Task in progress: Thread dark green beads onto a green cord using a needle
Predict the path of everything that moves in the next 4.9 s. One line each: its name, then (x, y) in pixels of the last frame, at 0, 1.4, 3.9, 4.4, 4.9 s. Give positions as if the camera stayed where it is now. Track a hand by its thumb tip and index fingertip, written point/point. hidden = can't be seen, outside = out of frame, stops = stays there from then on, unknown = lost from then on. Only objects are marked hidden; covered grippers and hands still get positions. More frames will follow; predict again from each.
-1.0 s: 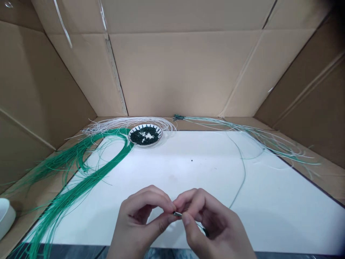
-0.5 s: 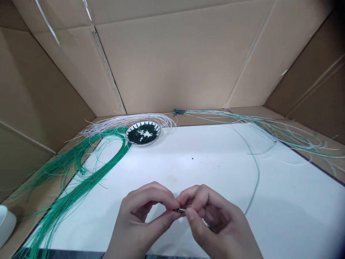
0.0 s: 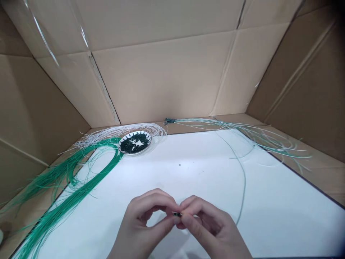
thin green cord strung with dark green beads: (183, 217) (199, 203) hidden hidden hidden
single dark green bead: (180, 165) (180, 165) (144, 231) (137, 239) (140, 240)
left hand: (180, 218)/(182, 216) (191, 193)/(193, 200) (145, 227)/(153, 224) (139, 236)/(145, 240) (140, 235)/(148, 237)

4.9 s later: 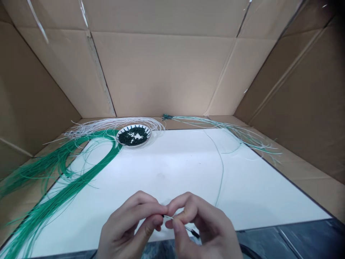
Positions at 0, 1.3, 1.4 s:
single dark green bead: (163, 216) (173, 221) (171, 220)
left hand: (160, 213)/(169, 213) (172, 218)/(176, 220) (170, 215)/(175, 216)

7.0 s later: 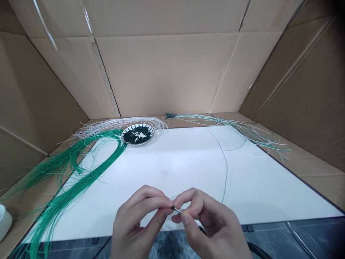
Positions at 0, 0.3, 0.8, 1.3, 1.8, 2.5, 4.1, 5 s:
thin green cord strung with dark green beads: (201, 229) (200, 229) (199, 228) (198, 228) (196, 223) (188, 213) (188, 222) (193, 226)
single dark green bead: (173, 208) (172, 208) (173, 207) (173, 209) (176, 214) hidden hidden hidden
left hand: (166, 206)/(175, 210) (167, 205)/(175, 207) (169, 206)/(176, 209) (170, 208)/(174, 212) (181, 214)/(178, 216) (178, 199)/(176, 210) (169, 198)/(165, 187) (173, 201)/(167, 196)

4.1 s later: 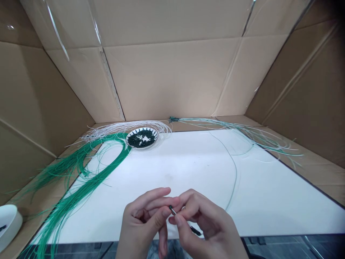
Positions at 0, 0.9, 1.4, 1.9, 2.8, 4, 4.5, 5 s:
thin green cord strung with dark green beads: (194, 230) (199, 235) (200, 236) (195, 228) (198, 232) hidden (208, 214) (205, 209)
left hand: (174, 204)/(170, 193) (178, 208)/(172, 202) (177, 210)/(174, 205) (178, 209)/(175, 205) (182, 216)/(173, 210) unknown
right hand: (174, 216)/(183, 235) (179, 221)/(189, 242) (176, 222)/(189, 237) unknown

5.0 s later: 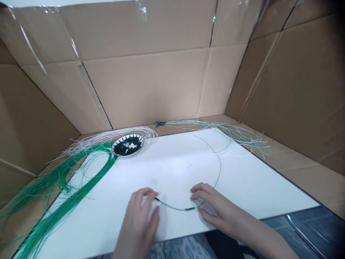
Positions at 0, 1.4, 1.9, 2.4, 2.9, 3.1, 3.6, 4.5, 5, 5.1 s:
thin green cord strung with dark green beads: (186, 209) (163, 180) (161, 177) (165, 158) (169, 160) (171, 162) (172, 164) (170, 171) stops
left hand: (153, 205)/(156, 195) (175, 172)/(170, 180) (170, 169)/(167, 181) (154, 162)/(153, 162) (153, 165)/(155, 175) (154, 168)/(156, 178) (155, 167)/(156, 178) (163, 176)/(165, 170) (161, 176)/(165, 174) (161, 176)/(164, 175)
right hand: (204, 209)/(193, 206) (181, 157)/(184, 161) (181, 164)/(175, 160) (176, 158)/(181, 164) (177, 164)/(175, 156) (176, 165)/(173, 158) (176, 163)/(175, 163) (174, 174)/(176, 171) (175, 178)/(176, 175) (175, 177)/(176, 175)

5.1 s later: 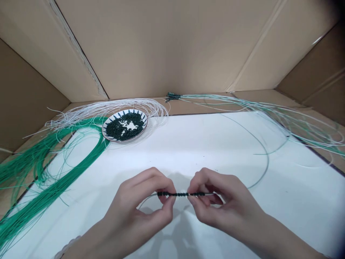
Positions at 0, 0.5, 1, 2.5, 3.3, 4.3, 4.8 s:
thin green cord strung with dark green beads: (182, 194) (182, 194) (182, 195) (179, 164) (174, 172) (175, 182) (177, 171)
left hand: (167, 195)/(174, 201) (165, 195)/(173, 202) (169, 199)/(176, 203) (156, 158)/(154, 158) (174, 183)/(170, 160) (178, 189)/(184, 187) (173, 178)/(172, 173)
right hand: (191, 200)/(195, 202) (189, 197)/(193, 200) (191, 196)/(194, 205) (191, 165)/(198, 172) (184, 170)/(192, 179) (185, 181)/(187, 190) (189, 174)/(191, 179)

